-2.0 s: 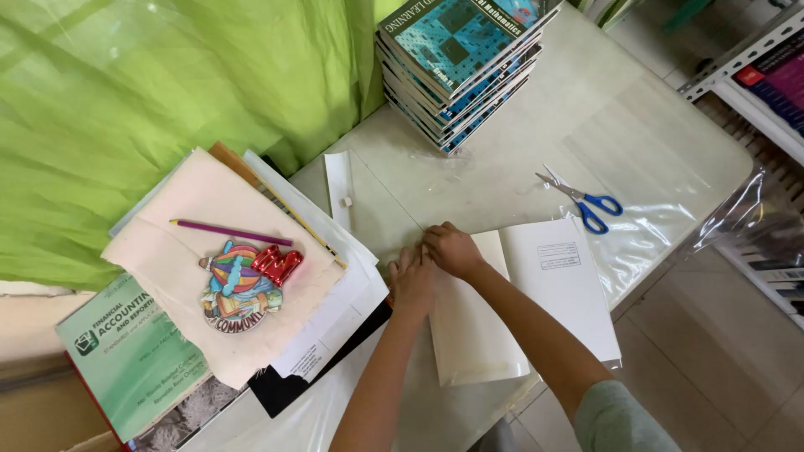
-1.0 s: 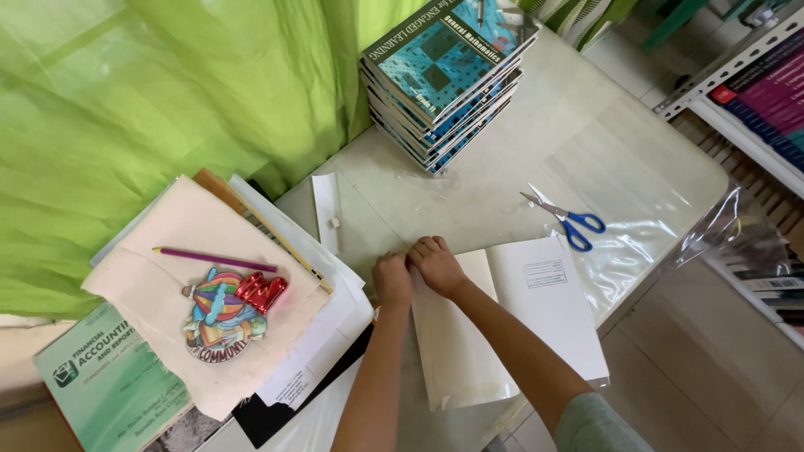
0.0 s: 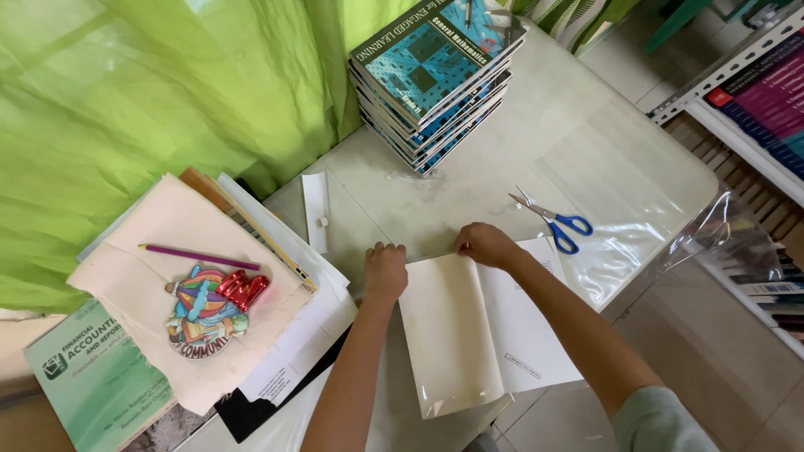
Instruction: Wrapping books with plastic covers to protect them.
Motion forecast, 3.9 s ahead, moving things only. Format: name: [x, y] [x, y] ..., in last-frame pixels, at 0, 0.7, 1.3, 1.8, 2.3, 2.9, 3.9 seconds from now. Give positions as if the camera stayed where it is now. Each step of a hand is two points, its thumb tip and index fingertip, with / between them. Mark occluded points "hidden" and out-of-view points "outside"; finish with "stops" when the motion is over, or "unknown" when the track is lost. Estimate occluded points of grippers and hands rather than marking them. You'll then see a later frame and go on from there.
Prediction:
left hand: [394, 266]/[398, 261] [402, 275]/[403, 272] [397, 288]/[397, 281] [397, 291]/[394, 271] [423, 307]/[402, 272] [391, 295]/[397, 277] [394, 286]/[397, 281]
right hand: [463, 254]/[459, 252] [475, 272]/[462, 256] [472, 277]/[446, 253] [464, 281]/[438, 256] [462, 281]/[439, 256] [465, 286]/[445, 263] [467, 287]/[446, 265]

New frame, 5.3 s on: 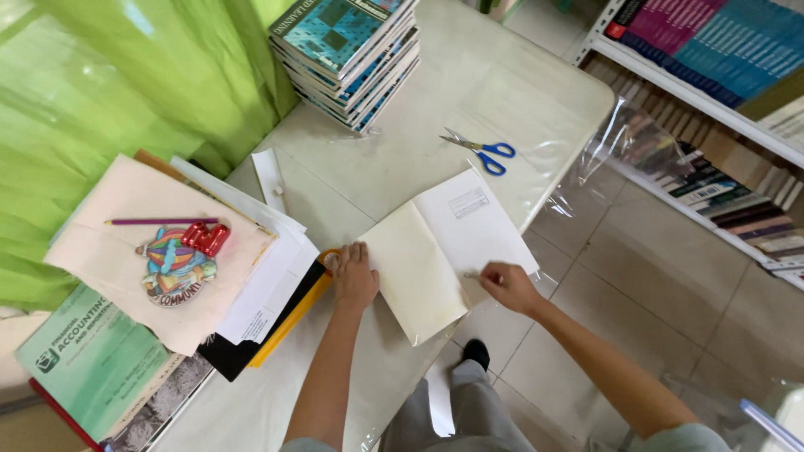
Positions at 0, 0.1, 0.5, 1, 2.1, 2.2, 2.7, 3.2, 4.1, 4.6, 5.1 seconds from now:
paperback book in clear plastic cover: [442, 254] [445, 254] [445, 252] [445, 252] [445, 250] [445, 249] [447, 248] [446, 244] [452, 245] [444, 248] [450, 235]
left hand: [371, 270]/[361, 243] [372, 269]/[362, 244] [372, 267]/[361, 240] [372, 266]/[361, 239] [374, 266]/[362, 241] [373, 266]/[361, 241] [374, 267]/[361, 242] [377, 269]/[362, 245] [376, 271]/[366, 252] [377, 246]/[362, 238] [377, 223]/[367, 223]
right hand: [481, 282]/[483, 283] [487, 307]/[486, 310] [483, 314]/[473, 316] [484, 311]/[477, 315] [493, 291]/[491, 299] [491, 288]/[491, 295] [493, 283]/[493, 288] [515, 286]/[520, 297] [431, 234]/[442, 236] [393, 222]/[401, 217] [384, 219]/[389, 212]

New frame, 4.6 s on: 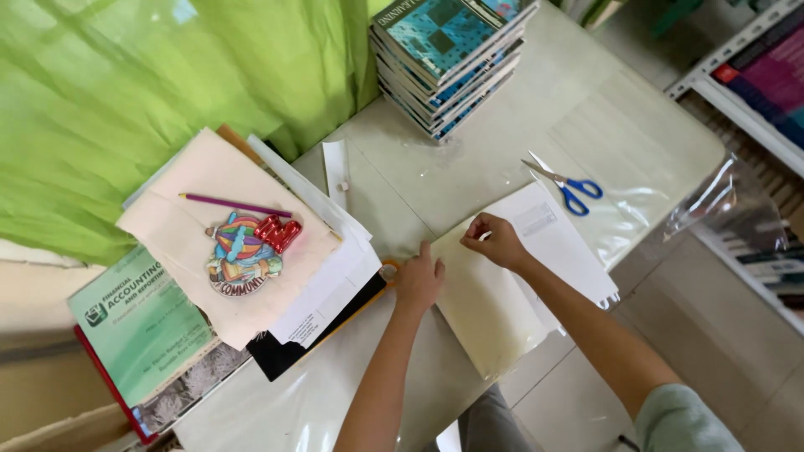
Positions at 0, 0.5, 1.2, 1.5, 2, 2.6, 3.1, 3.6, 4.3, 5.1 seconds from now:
left hand: [441, 260]/[425, 248] [446, 236]/[434, 233] [431, 260]/[429, 258] [430, 258]/[430, 259] [436, 249]/[436, 249] [450, 245]/[444, 250] [450, 253]/[447, 251] [427, 244]/[428, 240] [435, 272]/[437, 260] [433, 242]/[420, 236]
right hand: [464, 239]/[473, 235] [454, 233]/[459, 227] [457, 229]/[459, 227] [461, 234]/[466, 233] [465, 233]/[470, 239] [470, 238]/[470, 240] [466, 240]/[476, 229] [466, 241]/[473, 233] [471, 258]/[461, 235] [542, 258]/[539, 244]

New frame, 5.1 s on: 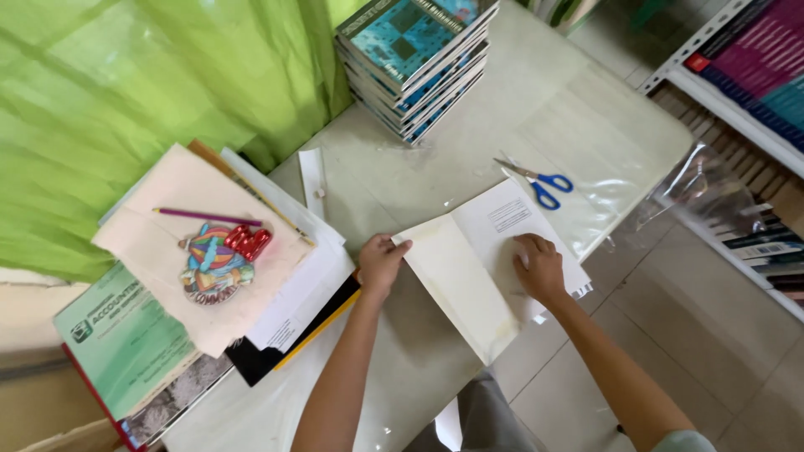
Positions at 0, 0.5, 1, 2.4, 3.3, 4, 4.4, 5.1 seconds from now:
paperback book in clear plastic cover: [487, 266] [494, 252] [489, 253] [483, 253] [493, 268] [474, 253] [473, 246] [478, 253]
left hand: [409, 242]/[397, 237] [476, 181]/[462, 174] [510, 178]/[498, 174] [500, 243]/[459, 204] [472, 258]/[463, 244] [441, 240]/[426, 230] [515, 225]/[458, 220] [492, 238]/[484, 231]
right hand: [516, 256]/[513, 242] [520, 260]/[516, 241] [514, 225]/[508, 189] [508, 206]/[500, 184] [532, 255]/[525, 235] [515, 238]/[502, 232] [510, 226]/[494, 231] [519, 221]/[502, 227]

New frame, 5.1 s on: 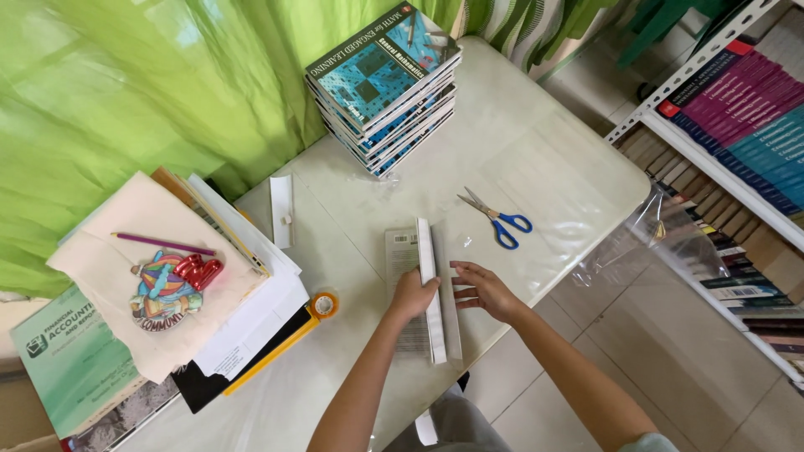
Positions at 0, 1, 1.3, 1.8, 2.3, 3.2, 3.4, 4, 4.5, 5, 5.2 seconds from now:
paperback book in clear plastic cover: [425, 291] [378, 304] [380, 300] stops
left hand: [438, 278]/[434, 270] [324, 295]/[312, 287] [330, 281]/[326, 260] [402, 294]/[410, 265] [429, 296]/[426, 257] [438, 275]/[447, 227] [437, 272]/[445, 229] [445, 282]/[444, 228] stops
right hand: [461, 264]/[451, 266] [445, 291]/[453, 278] [444, 291]/[455, 280] [453, 272]/[461, 270] [453, 233]/[459, 233] [454, 230]/[458, 226] [454, 233]/[452, 228] [456, 232]/[450, 228] [455, 226]/[458, 221] [451, 227]/[450, 223] [449, 228]/[449, 223]

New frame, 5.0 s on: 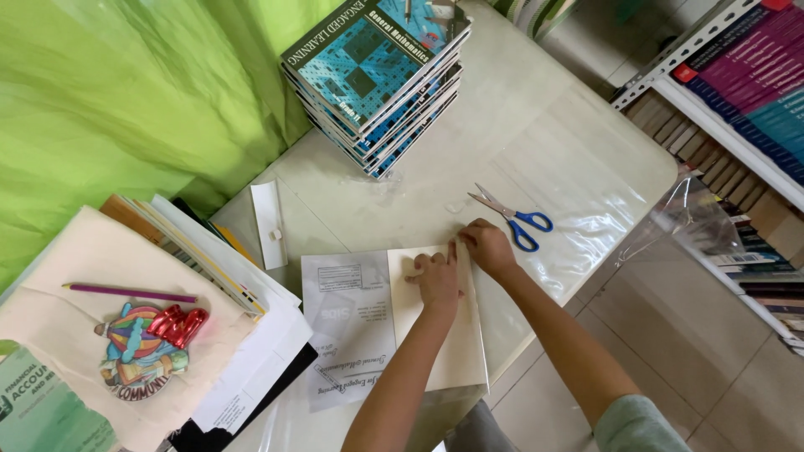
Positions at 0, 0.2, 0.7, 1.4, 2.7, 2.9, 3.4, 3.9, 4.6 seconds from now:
left hand: [461, 299]/[451, 240] [462, 301]/[451, 240] [425, 273]/[425, 252] [404, 269]/[405, 254] [394, 259]/[395, 264] [392, 264]/[396, 266] [406, 270]/[413, 250] [403, 275]/[402, 254] [399, 280]/[406, 258]
right hand: [465, 238]/[463, 234] [463, 239]/[462, 233] [465, 245]/[465, 243] [462, 247]/[462, 242] [464, 247]/[461, 241] [461, 245]/[462, 240] [472, 255]/[461, 243] [467, 272]/[456, 247] [470, 277]/[457, 252]

